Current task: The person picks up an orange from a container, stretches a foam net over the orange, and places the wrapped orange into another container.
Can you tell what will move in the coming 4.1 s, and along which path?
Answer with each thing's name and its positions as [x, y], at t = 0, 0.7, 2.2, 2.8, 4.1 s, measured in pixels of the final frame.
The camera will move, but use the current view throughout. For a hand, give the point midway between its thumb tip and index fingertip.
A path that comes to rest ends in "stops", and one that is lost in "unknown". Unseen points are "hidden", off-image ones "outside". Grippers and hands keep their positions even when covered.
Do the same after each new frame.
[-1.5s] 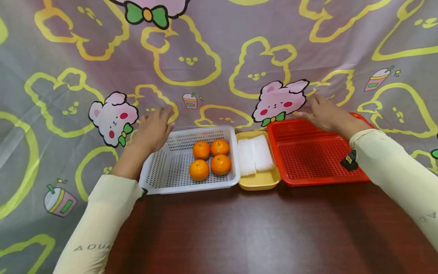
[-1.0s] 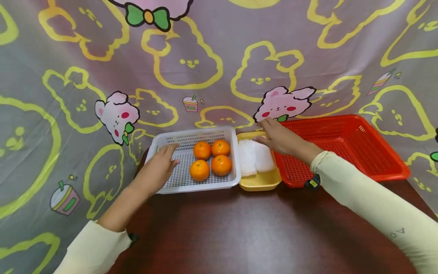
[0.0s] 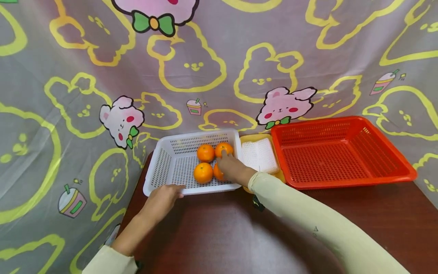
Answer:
orange: [222, 170] [220, 170] [246, 161] [261, 175] [267, 205]
left hand: [183, 192] [183, 190] [243, 160] [260, 173] [267, 205]
right hand: [220, 167] [218, 169] [249, 161] [265, 176] [271, 206]

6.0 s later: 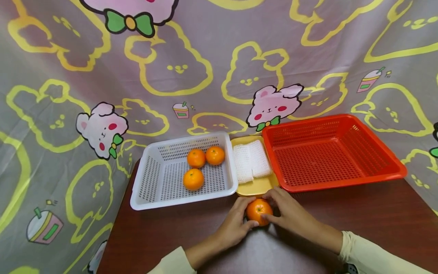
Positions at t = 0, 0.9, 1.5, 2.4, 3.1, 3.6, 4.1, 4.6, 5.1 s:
white foam net: [244, 161] [244, 161] [242, 161] [246, 152] [253, 172] [259, 184] [256, 187] [258, 191] [256, 193]
left hand: [258, 211] [258, 212] [257, 210] [254, 207] [244, 174] [254, 184] [251, 181] [256, 182] [252, 187]
right hand: [262, 210] [244, 156] [245, 155] [249, 145] [260, 170] [262, 183] [269, 183] [262, 188] [259, 189]

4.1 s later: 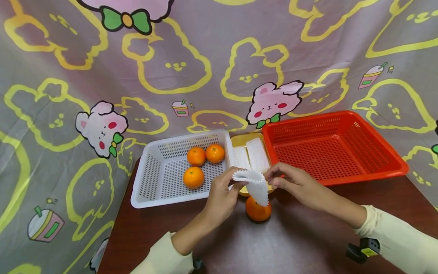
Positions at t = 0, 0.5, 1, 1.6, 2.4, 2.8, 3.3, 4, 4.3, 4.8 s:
white foam net: [255, 186] [256, 189] [254, 192] [259, 192] [260, 208] [259, 208] [260, 211] [259, 213] [256, 212] [258, 208]
left hand: [250, 179] [255, 181] [251, 185] [251, 193] [245, 196] [241, 200] [245, 203] [247, 203] [250, 195] [250, 189]
right hand: [268, 181] [262, 186] [258, 187] [264, 184] [268, 193] [268, 194] [267, 200] [267, 194] [263, 189] [263, 185]

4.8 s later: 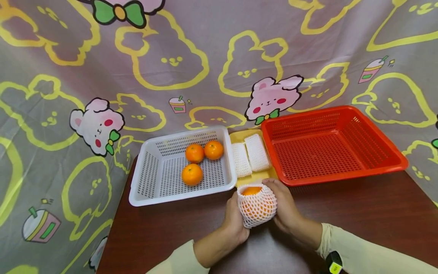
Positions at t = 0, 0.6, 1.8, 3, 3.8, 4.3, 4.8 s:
orange: [257, 204] [254, 200] [258, 179] [262, 179] [283, 133] [285, 138] [286, 140]
white foam net: [257, 205] [254, 202] [258, 182] [262, 180] [280, 134] [282, 139] [283, 141]
left hand: [249, 186] [245, 186] [242, 175] [255, 178] [292, 185] [295, 182] [295, 182]
right hand: [262, 183] [262, 181] [258, 179] [264, 178] [284, 134] [281, 139] [282, 139]

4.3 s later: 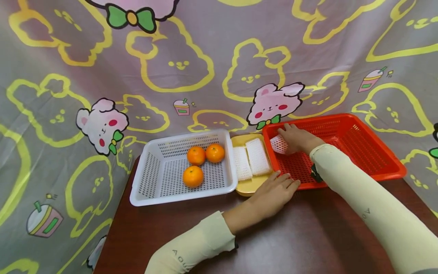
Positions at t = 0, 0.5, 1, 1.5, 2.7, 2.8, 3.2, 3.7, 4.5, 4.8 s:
left hand: [295, 186] [295, 186] [296, 186] [297, 185] [214, 177] [204, 178] [182, 179] [183, 180] [183, 191] [182, 193]
right hand: [282, 143] [283, 143] [283, 144] [284, 144] [257, 130] [245, 132] [202, 148] [189, 173] [188, 178] [186, 178]

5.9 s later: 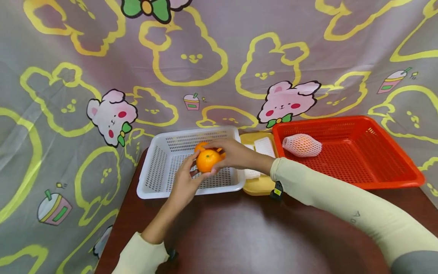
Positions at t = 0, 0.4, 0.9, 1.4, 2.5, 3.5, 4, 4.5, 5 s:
orange: [209, 161] [229, 162] [254, 166] [268, 176] [269, 221] stops
left hand: [205, 162] [225, 162] [250, 166] [265, 176] [267, 222] [267, 216] stops
right hand: [207, 160] [231, 160] [257, 166] [271, 177] [272, 222] [273, 217] [273, 217] [259, 182] [251, 153]

